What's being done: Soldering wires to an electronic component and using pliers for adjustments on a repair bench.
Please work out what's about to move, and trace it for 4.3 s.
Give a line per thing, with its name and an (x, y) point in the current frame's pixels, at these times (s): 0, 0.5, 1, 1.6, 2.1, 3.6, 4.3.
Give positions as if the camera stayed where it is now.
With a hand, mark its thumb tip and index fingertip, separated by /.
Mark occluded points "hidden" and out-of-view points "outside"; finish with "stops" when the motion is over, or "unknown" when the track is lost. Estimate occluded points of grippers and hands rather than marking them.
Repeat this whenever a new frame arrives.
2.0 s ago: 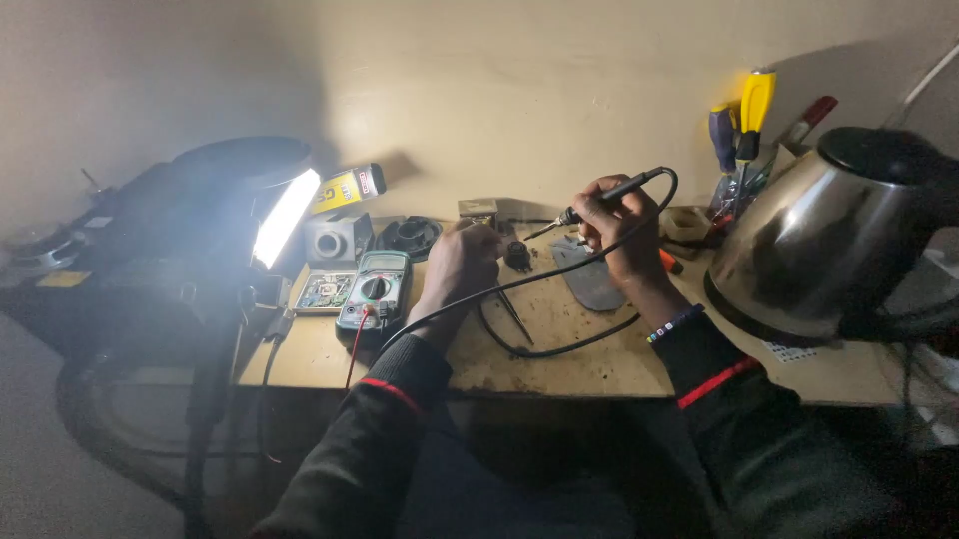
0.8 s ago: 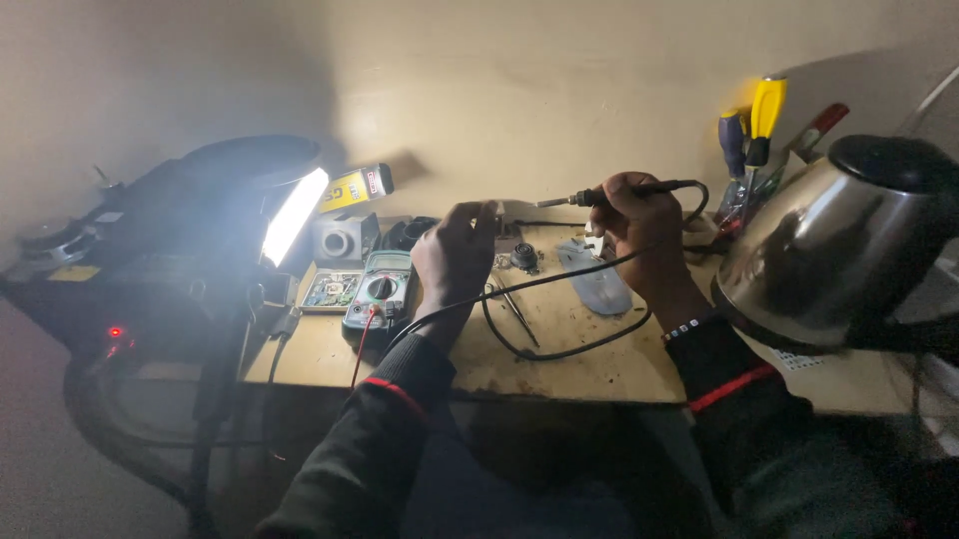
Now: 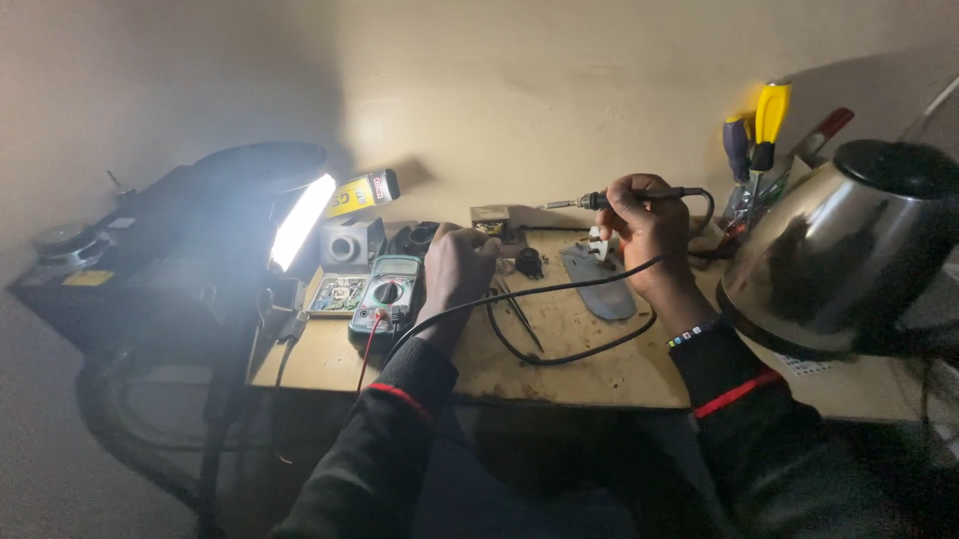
left hand: (495, 244)/(491, 243) (472, 228)/(476, 227) (508, 275)/(521, 270) (499, 210)/(504, 204) (477, 193)/(482, 189) (485, 238)/(487, 231) (495, 239)/(489, 234)
right hand: (607, 187)/(612, 192) (590, 202)/(604, 188) (590, 204)/(598, 190) (588, 202)/(593, 193) (582, 205)/(587, 198) (565, 213)/(571, 212) (568, 218)/(573, 220)

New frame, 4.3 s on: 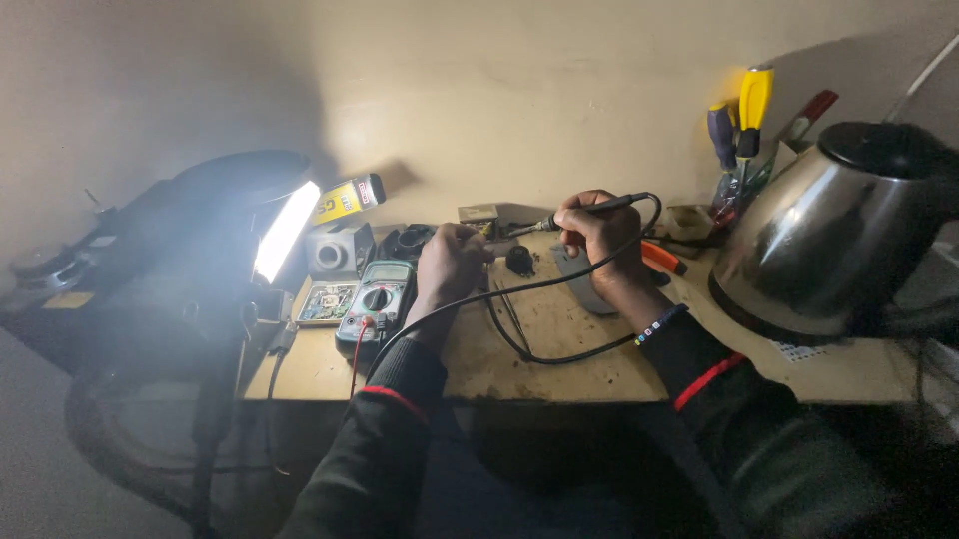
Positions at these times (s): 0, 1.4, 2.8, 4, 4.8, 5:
right hand: (555, 213)/(559, 214) (541, 224)/(545, 215) (545, 225)/(545, 216) (545, 226)/(546, 215) (541, 210)/(543, 204) (543, 208)/(547, 203)

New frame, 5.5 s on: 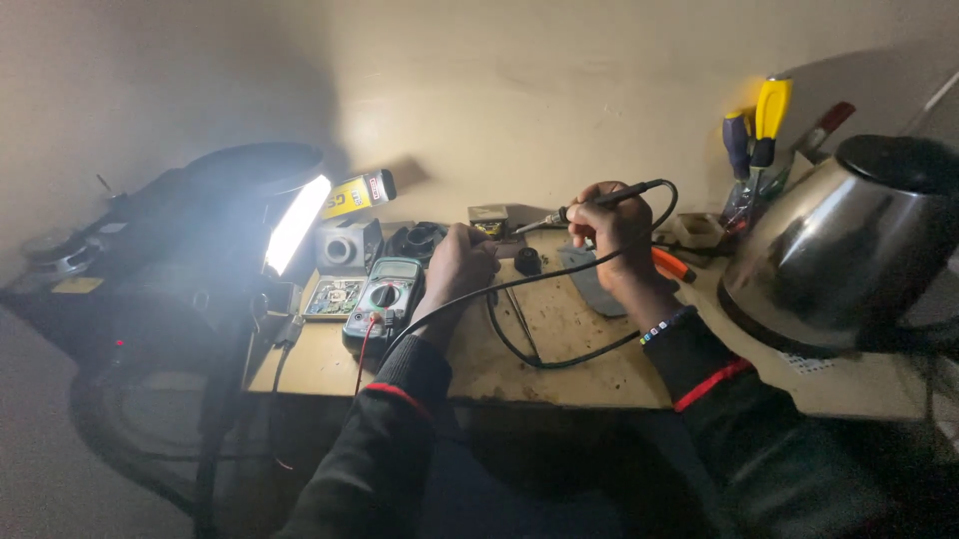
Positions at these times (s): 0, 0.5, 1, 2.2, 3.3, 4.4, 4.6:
right hand: (570, 210)/(579, 201) (557, 216)/(567, 205) (556, 216)/(566, 206) stops

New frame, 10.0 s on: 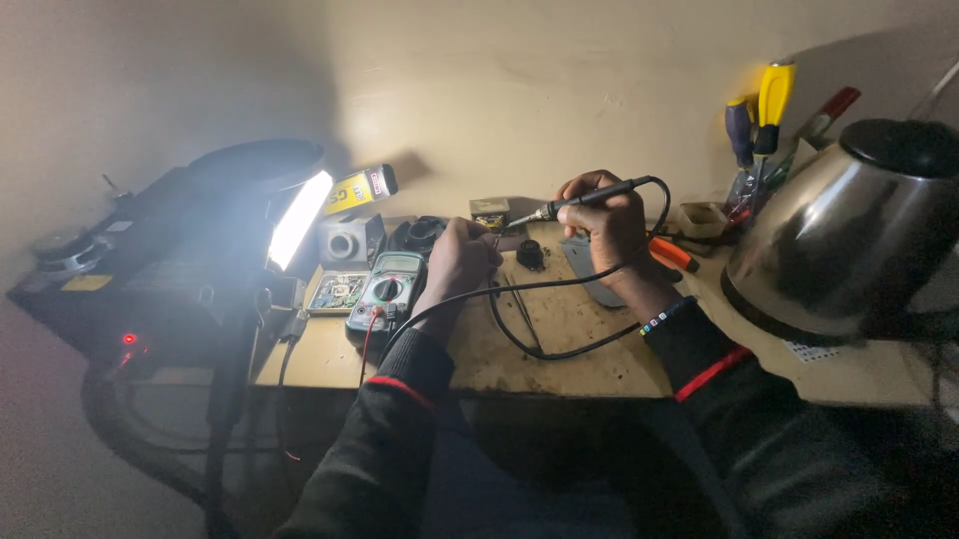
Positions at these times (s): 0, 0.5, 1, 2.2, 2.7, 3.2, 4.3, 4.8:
left hand: (494, 239)/(491, 235) (487, 233)/(483, 224) (479, 239)/(475, 233) (510, 245)/(489, 216) (519, 241)/(501, 214) (529, 244)/(505, 214) (536, 266)/(523, 230) (488, 206)/(473, 195)
right hand: (557, 212)/(565, 197) (562, 209)/(568, 193) (562, 207)/(571, 193) (564, 202)/(574, 189) (547, 196)/(554, 185) (527, 240)/(522, 205) (532, 242)/(522, 209) (526, 230)/(529, 190)

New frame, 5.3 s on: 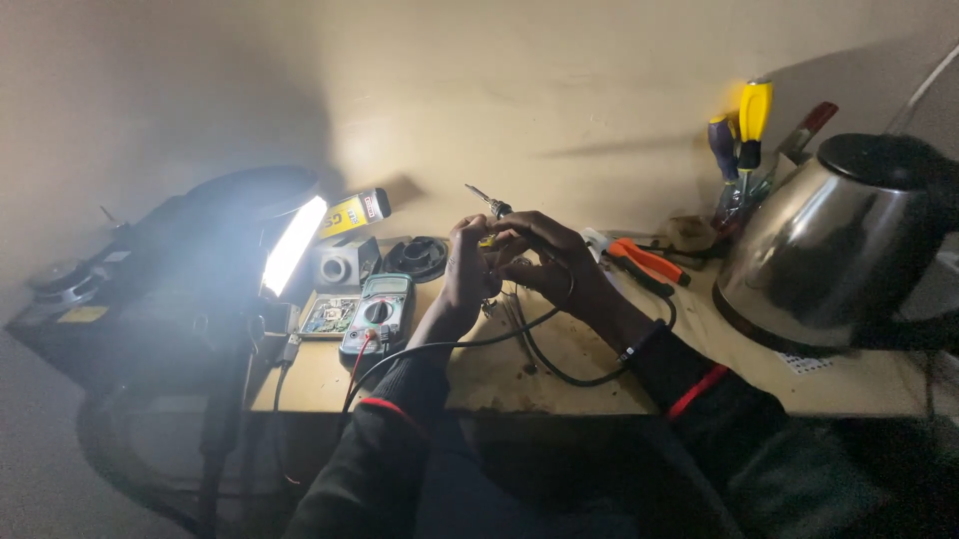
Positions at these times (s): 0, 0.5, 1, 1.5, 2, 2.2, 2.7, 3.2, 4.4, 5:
thin solder wire: (489, 292) (500, 282) (507, 274) (502, 275) (501, 274) (499, 270) (501, 272) (498, 274) (502, 277) (503, 282)
left hand: (478, 223)/(484, 222) (520, 242)/(515, 242) (528, 244)/(524, 244) (515, 245)/(515, 239) (515, 245)/(516, 235) (511, 237)/(505, 228) (520, 246)/(516, 233) (509, 236)/(505, 224) (513, 250)/(521, 239) (502, 244)/(507, 243)
right hand: (493, 268)/(492, 223) (508, 244)/(519, 204) (531, 244)/(523, 201) (536, 247)/(527, 201) (528, 248)/(531, 204) (528, 233)/(532, 197) (522, 249)/(519, 218) (538, 243)/(529, 206) (519, 259)/(522, 209) (535, 233)/(535, 205)

